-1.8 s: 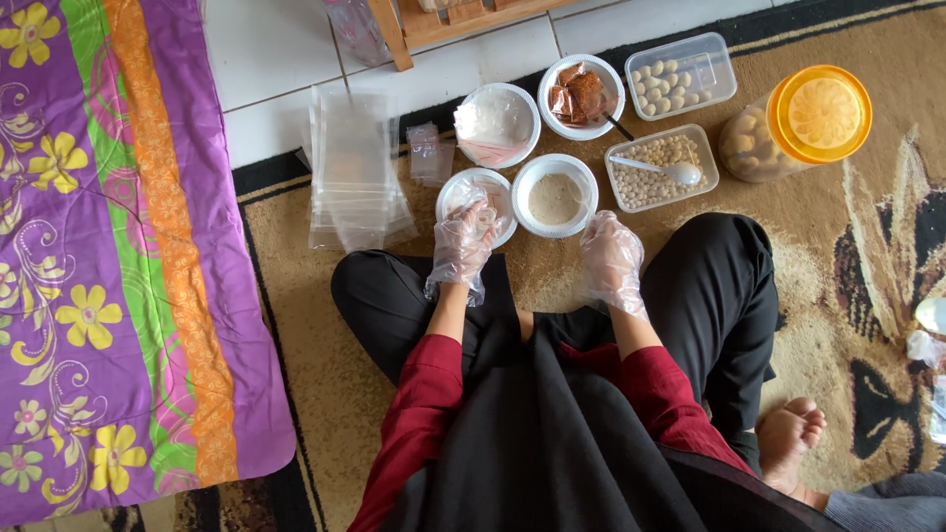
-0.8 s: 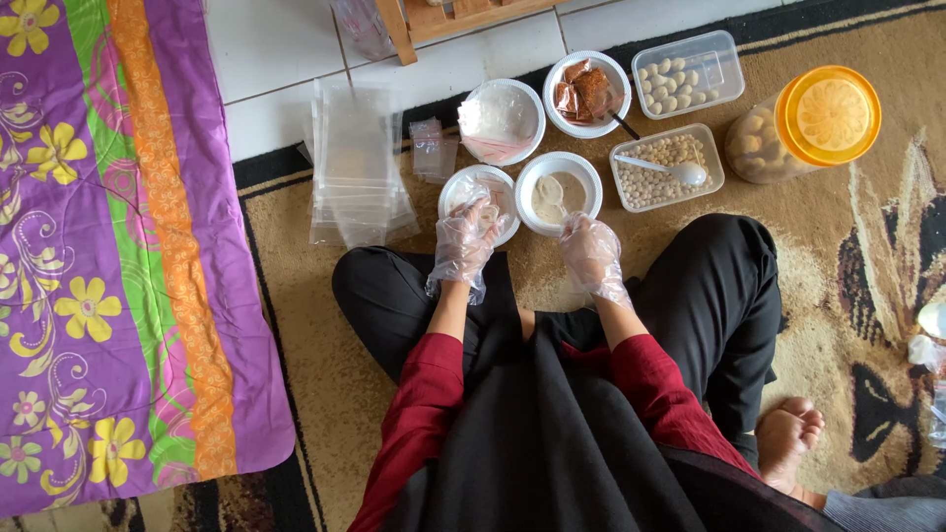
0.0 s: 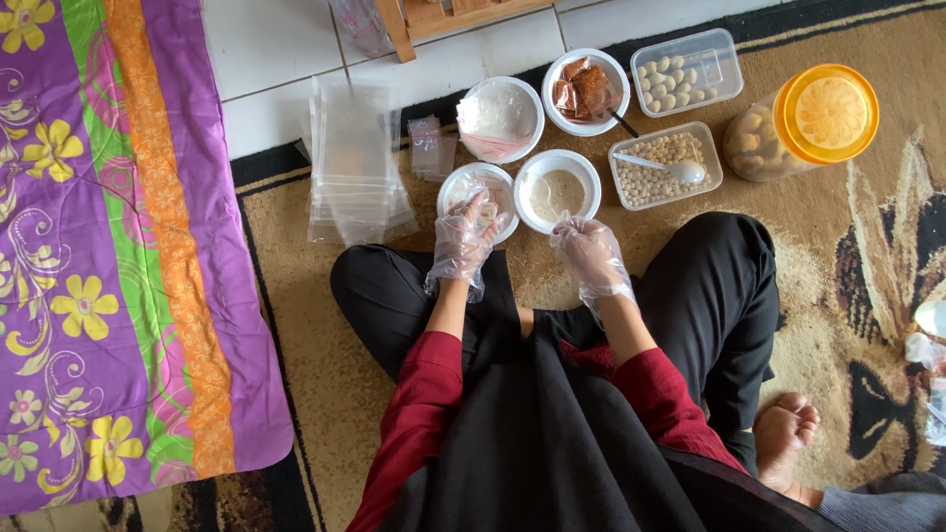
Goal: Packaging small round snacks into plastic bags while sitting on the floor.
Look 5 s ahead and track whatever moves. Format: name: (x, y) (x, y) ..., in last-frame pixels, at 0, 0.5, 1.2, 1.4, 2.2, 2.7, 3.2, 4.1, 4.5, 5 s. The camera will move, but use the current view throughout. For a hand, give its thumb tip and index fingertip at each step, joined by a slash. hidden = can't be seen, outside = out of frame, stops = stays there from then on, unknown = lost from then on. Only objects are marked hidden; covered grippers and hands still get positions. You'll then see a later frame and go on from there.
clear plastic spoon: (548, 205) (521, 215) (580, 204) (577, 205) (571, 197) (559, 205) (570, 207) (561, 209) (567, 206) (573, 203)
right hand: (553, 233)/(545, 238) (548, 243)/(548, 241) (584, 232)/(584, 240) (574, 232)/(569, 245) (569, 220)/(567, 224) (569, 226)/(575, 234) (563, 231)/(566, 242) (548, 230)/(552, 248) (561, 227)/(568, 239) (575, 233)/(578, 241)

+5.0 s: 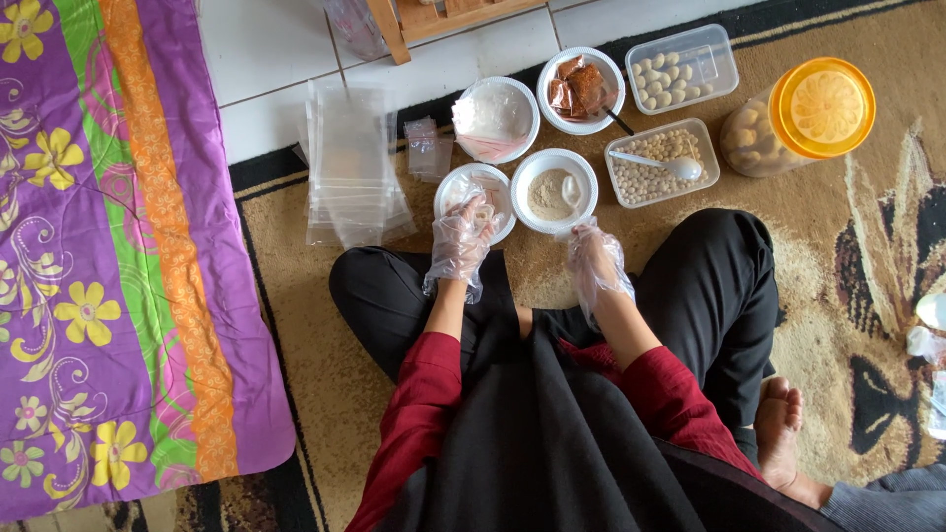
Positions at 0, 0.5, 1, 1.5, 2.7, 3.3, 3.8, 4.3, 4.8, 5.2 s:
right hand: (574, 231)/(578, 239) (557, 213)/(572, 228) (566, 219)/(577, 224) (584, 217)/(578, 226) (590, 219)/(602, 226) (595, 217)/(602, 207) (587, 200)/(595, 204) (585, 210)/(591, 197) (596, 212)/(594, 203) (576, 221)/(592, 210)

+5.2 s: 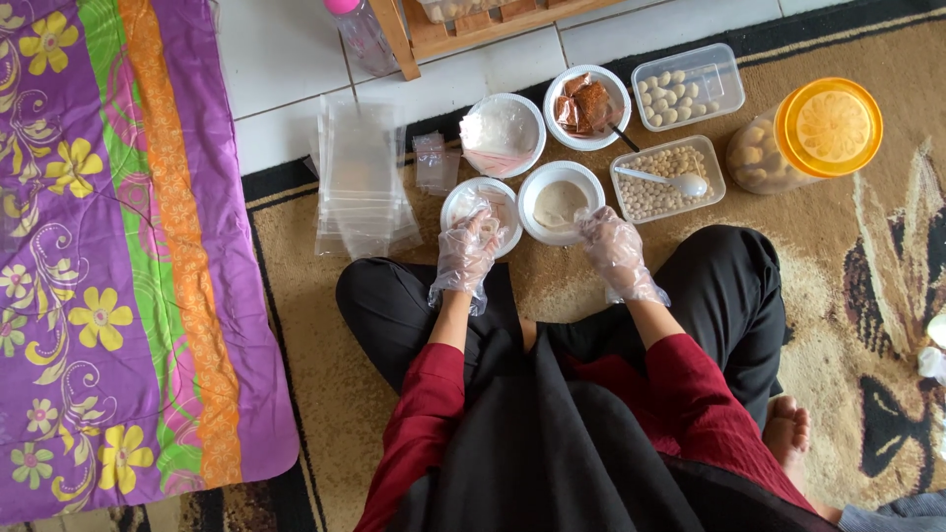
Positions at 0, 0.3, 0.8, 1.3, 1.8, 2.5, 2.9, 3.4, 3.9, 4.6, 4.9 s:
clear plastic spoon: (565, 222) (582, 199) (572, 225) (578, 228) (572, 217) (576, 217) (581, 215) (578, 214) (584, 196) (574, 196) (570, 208)
right hand: (581, 234)/(597, 223) (602, 223)/(600, 219) (593, 236)/(607, 233) (596, 238)/(606, 239) (586, 243)/(589, 248) (588, 241)/(595, 237) (594, 239)/(595, 233) (590, 240)/(592, 243) (606, 226)/(610, 226) (605, 189)/(600, 191) (593, 196)/(592, 201)

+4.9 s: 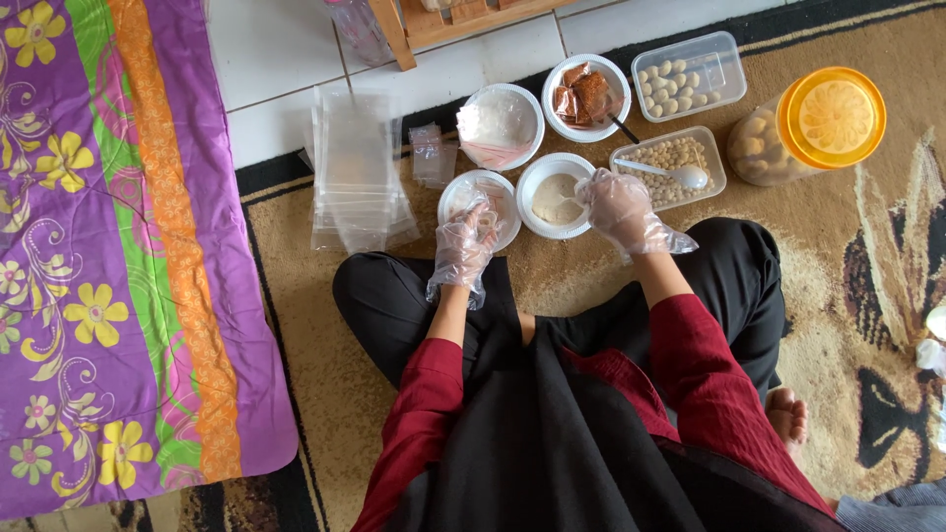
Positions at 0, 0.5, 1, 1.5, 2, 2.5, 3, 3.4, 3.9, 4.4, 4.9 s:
clear plastic spoon: (569, 199) (579, 221) (571, 213) (561, 225) (554, 212) (558, 207) (552, 208) (564, 198) (565, 197) (566, 203) (553, 216)
right hand: (593, 188)/(592, 192) (591, 233)/(607, 235) (590, 237)/(598, 232) (567, 243)/(572, 258) (567, 236)/(561, 240) (568, 231)/(566, 232) (562, 230)/(561, 238) (568, 228)/(566, 236) (577, 222)/(576, 223) (587, 231)/(586, 230) (562, 238)/(561, 245)

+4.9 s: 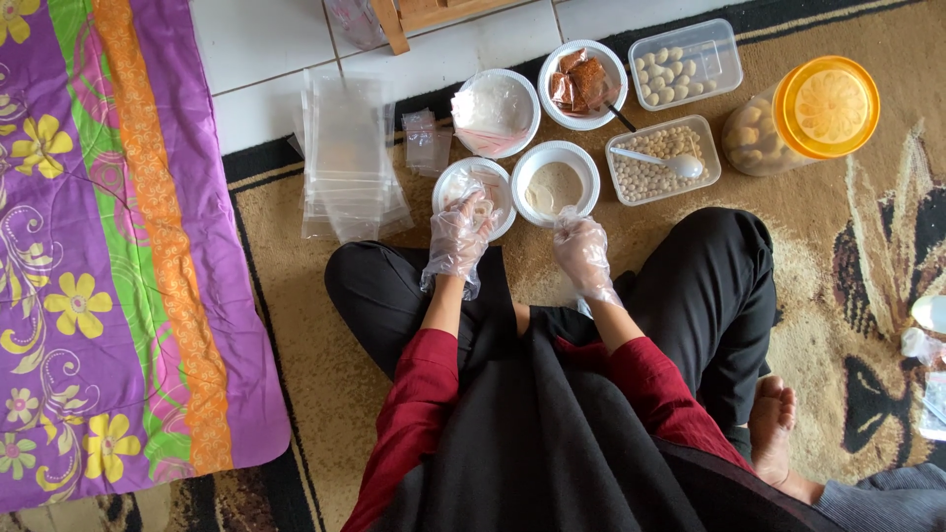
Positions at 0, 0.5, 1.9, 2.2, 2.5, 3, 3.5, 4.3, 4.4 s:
clear plastic spoon: (548, 205) (547, 203) (507, 211) (493, 212) (495, 204) (562, 207) (562, 210) (580, 194) (577, 196)
right hand: (558, 228)/(556, 234) (559, 220)/(552, 223) (535, 217)/(526, 215) (508, 222)/(515, 214) (515, 234)/(517, 223) (579, 225)/(577, 236) (582, 225)/(583, 226) (599, 195)/(597, 198) (596, 190)/(597, 195)

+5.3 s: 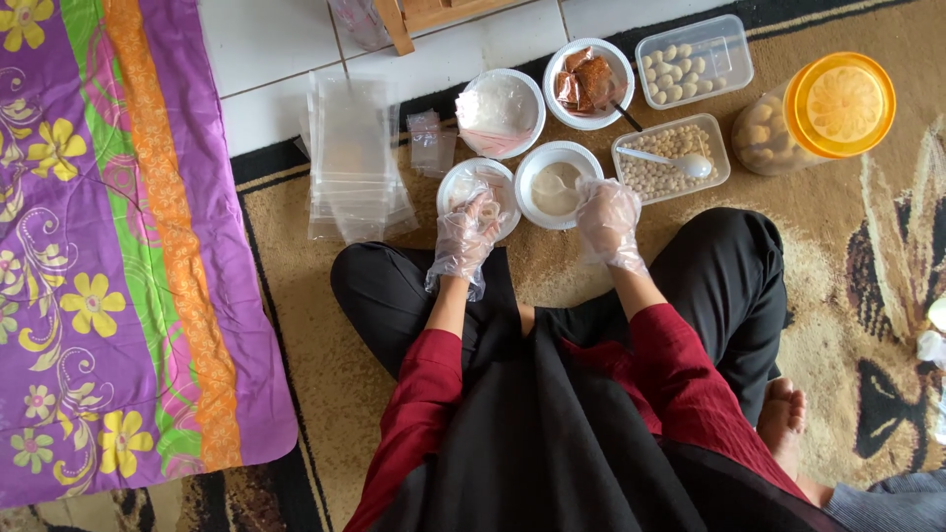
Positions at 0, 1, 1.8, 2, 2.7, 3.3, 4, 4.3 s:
clear plastic spoon: (563, 186) (558, 202) (562, 209) (570, 211) (584, 190) (570, 210) stops
small clear bag of powder: (486, 210) (486, 209) (483, 216) (484, 213) (496, 220) (522, 233) (527, 243) (522, 244)
left hand: (500, 219)/(490, 185) (500, 219)/(490, 187) (499, 221)/(487, 189) (499, 221)/(489, 189) (503, 233)/(497, 195) (516, 227)/(510, 210) (514, 231)/(508, 205) (505, 234)/(501, 209)
right hand: (589, 204)/(589, 204) (568, 227)/(577, 233) (568, 228)/(579, 238) (580, 223)/(584, 233) (599, 212)/(601, 202) (541, 230)/(530, 219) (540, 249)/(541, 235) (534, 261)/(538, 233)

